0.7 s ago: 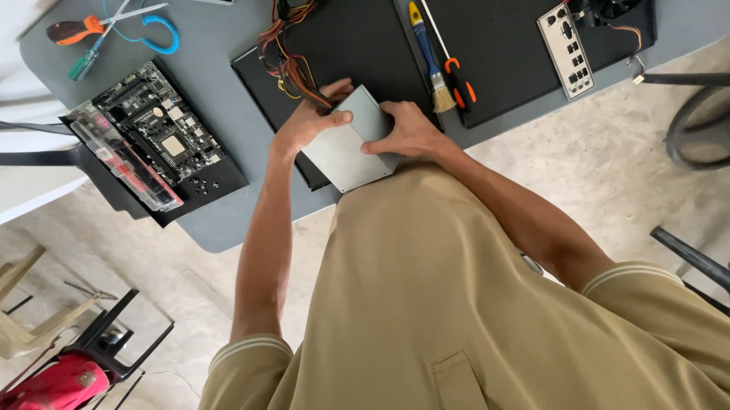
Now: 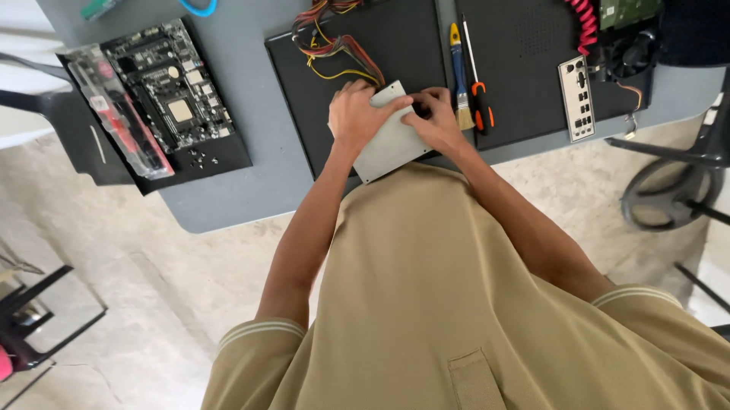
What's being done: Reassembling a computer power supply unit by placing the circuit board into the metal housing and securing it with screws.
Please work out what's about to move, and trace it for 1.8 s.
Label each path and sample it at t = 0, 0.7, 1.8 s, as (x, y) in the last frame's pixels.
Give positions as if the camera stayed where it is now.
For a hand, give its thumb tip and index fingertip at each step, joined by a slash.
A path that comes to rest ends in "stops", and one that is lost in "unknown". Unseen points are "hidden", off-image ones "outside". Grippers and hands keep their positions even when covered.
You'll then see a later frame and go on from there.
left hand: (411, 100)/(375, 110) (415, 95)/(382, 94) (218, 164)/(217, 163)
right hand: (405, 115)/(405, 98) (408, 111)/(399, 84) (431, 99)/(434, 86)

